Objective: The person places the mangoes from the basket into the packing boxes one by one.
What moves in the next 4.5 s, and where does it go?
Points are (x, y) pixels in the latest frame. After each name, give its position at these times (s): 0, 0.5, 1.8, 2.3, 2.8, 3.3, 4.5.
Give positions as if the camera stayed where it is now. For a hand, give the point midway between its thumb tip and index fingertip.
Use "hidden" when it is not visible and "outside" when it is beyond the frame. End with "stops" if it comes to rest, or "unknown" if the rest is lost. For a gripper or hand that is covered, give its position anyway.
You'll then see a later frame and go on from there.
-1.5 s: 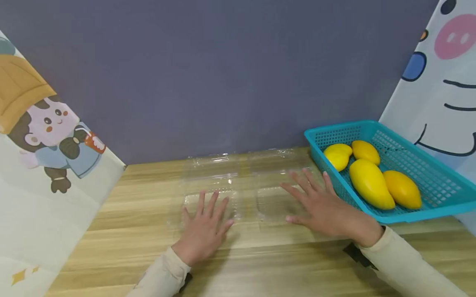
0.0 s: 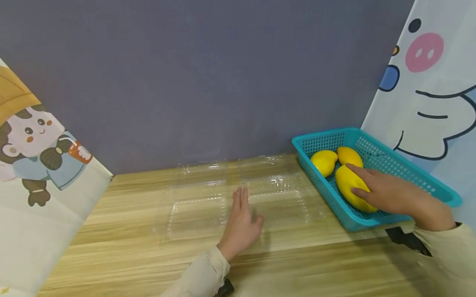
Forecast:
large yellow mango: (355, 188) (354, 187) (346, 187) (342, 188) (343, 190) (344, 191) (351, 181)
left hand: (256, 202) (251, 199) (245, 194) stops
right hand: (352, 179) (360, 184) (361, 189) (352, 192) (351, 191) (350, 191) (355, 178)

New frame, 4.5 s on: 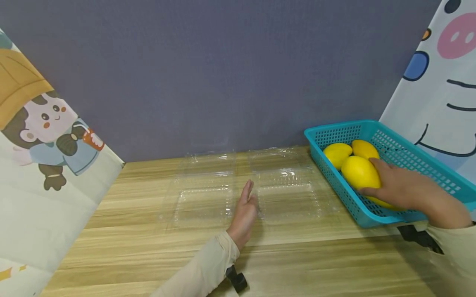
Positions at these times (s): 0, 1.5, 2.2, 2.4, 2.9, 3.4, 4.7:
large yellow mango: (366, 178) (352, 171) (344, 169) (338, 169) (320, 175) (311, 181) (295, 187)
right hand: (370, 176) (351, 167) (346, 168) (339, 169) (324, 175) (312, 179) (298, 186)

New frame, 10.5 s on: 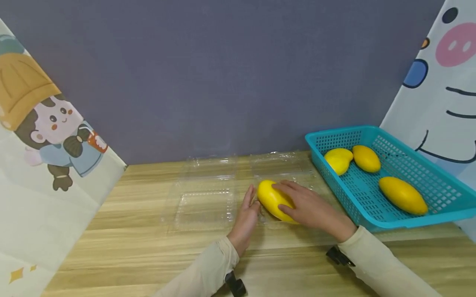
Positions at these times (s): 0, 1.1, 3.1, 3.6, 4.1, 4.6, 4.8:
long orange-yellow mango: (403, 196) (403, 196) hidden hidden hidden (384, 207) (381, 206)

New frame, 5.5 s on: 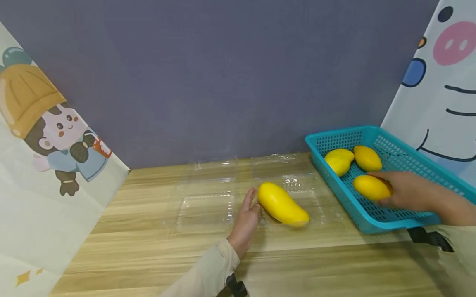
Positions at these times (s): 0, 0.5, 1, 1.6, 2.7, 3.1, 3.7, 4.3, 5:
long orange-yellow mango: (375, 189) (374, 183) (367, 177) (353, 178) (321, 188) (311, 189) (306, 193) (304, 194) (298, 196)
right hand: (375, 190) (377, 184) (369, 178) (352, 178) (321, 187) (312, 189) (306, 193) (305, 193) (301, 193)

